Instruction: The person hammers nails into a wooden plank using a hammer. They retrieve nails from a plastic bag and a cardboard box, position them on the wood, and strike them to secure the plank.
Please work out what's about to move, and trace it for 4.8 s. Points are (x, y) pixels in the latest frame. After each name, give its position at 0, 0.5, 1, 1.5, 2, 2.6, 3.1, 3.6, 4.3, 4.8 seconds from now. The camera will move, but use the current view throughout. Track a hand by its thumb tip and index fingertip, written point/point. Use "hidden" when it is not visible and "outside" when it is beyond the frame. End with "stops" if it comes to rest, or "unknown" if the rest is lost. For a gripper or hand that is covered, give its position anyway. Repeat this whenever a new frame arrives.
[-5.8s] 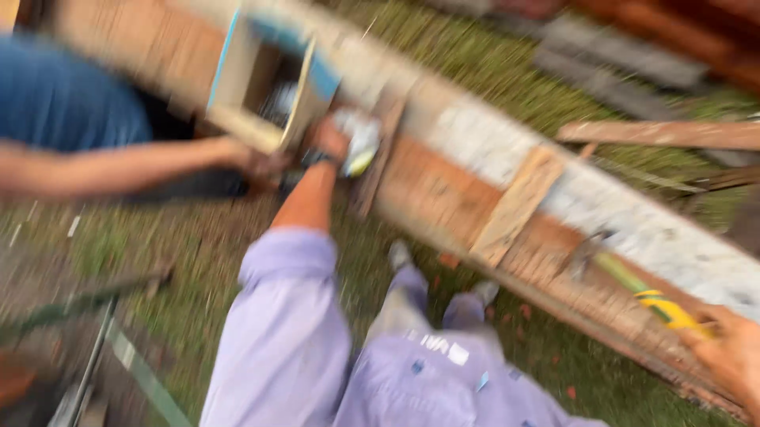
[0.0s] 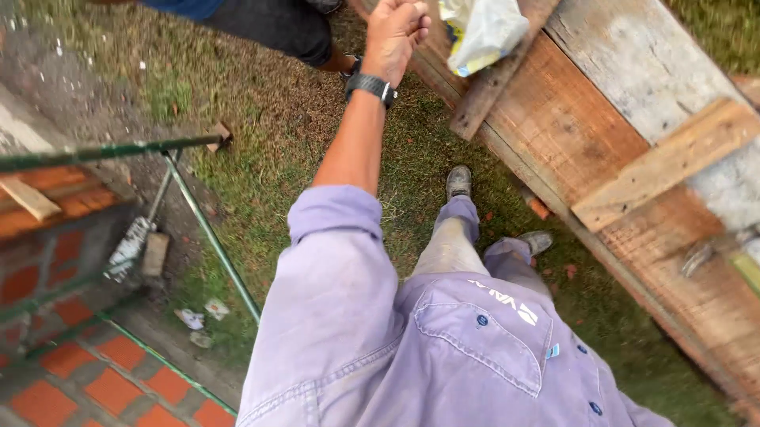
claw hammer with yellow-green handle: hidden (722, 328) (690, 330) (684, 318) (687, 375) (575, 328) (597, 317) (571, 288) (584, 299) (589, 298)
steel nail: hidden hidden (607, 217) (605, 227) (604, 231) (595, 226) (595, 228) hidden hidden hidden
left hand: (423, 6)/(412, 0) (555, 159)/(563, 156) (602, 224)/(611, 224) (603, 228)/(607, 227) (601, 227)/(608, 227) (586, 219)/(600, 224) (588, 219)/(601, 222) (581, 218)/(595, 219) (581, 215)/(596, 208) (472, 83)/(508, 45)

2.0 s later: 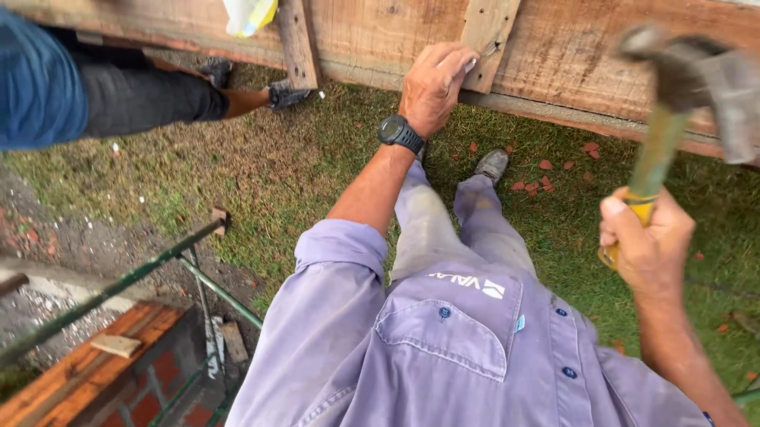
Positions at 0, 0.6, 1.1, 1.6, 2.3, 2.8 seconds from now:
claw hammer with yellow-green handle: (655, 154) (520, 184) (517, 156) (492, 146) (519, 150) (526, 145)
left hand: (467, 61)/(473, 56) (459, 66)/(471, 60) (460, 65)/(472, 58) (459, 69)/(471, 60) (448, 65)/(456, 47) (279, 19)/outside
right hand: (609, 203)/(613, 205) (515, 222)/(525, 247) (499, 194)/(493, 205) (476, 183)/(482, 201) (500, 187)/(493, 197) (511, 179)/(505, 197)

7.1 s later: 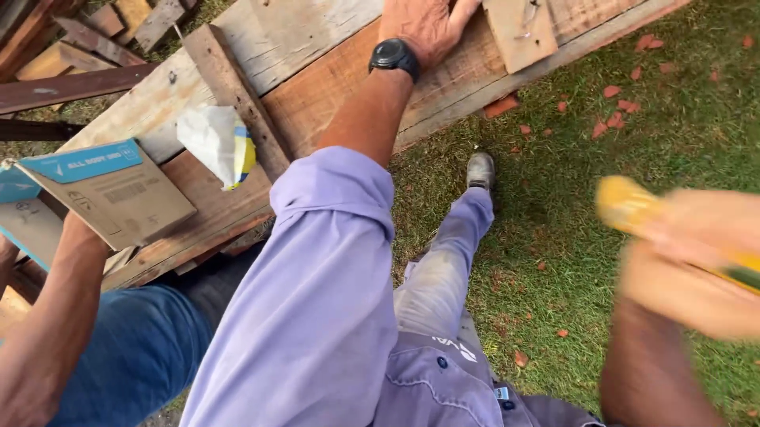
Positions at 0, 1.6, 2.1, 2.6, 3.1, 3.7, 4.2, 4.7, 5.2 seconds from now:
claw hammer with yellow-green handle: (701, 247) (660, 191) (664, 194) (552, 112) (549, 111) (573, 121) (427, 90) (353, 82) (362, 94)
right hand: (720, 267)/(713, 242) (707, 249)/(704, 234) (661, 201)/(628, 192) (540, 159)/(532, 169) (548, 154)/(535, 183) (579, 149)/(566, 180) (451, 116)/(474, 105) (362, 98)/(358, 85) (215, 154)/(233, 132)

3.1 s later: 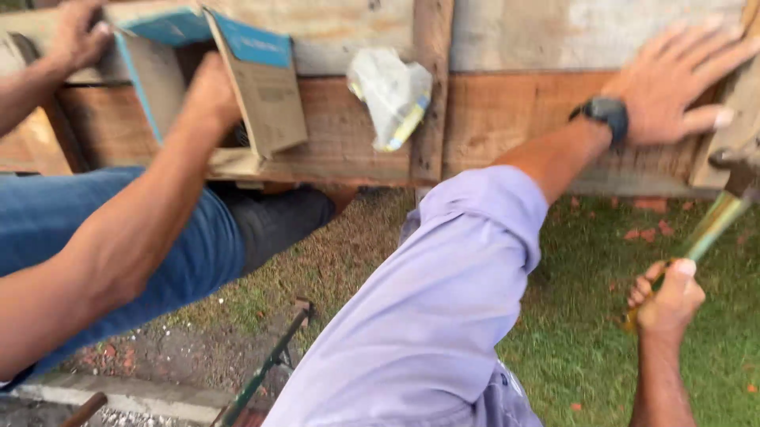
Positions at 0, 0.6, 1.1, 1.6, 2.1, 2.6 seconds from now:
claw hammer with yellow-green handle: (710, 228) (726, 247) (609, 152) (586, 120) (588, 135) (588, 135)
white plastic bag of nails: (391, 95) (391, 95) (393, 99) (399, 107) (399, 103) (407, 127)
left hand: (565, 133)/(563, 83) (378, 132)/(355, 108) (411, 143)/(402, 129) (422, 145)/(412, 132) (452, 154)/(430, 119) (382, 160)/(385, 168)
right hand: (683, 261)/(648, 277) (714, 271)/(680, 289) (617, 186)/(640, 186) (572, 135)/(577, 122) (419, 116)/(437, 101) (429, 83)/(393, 101)

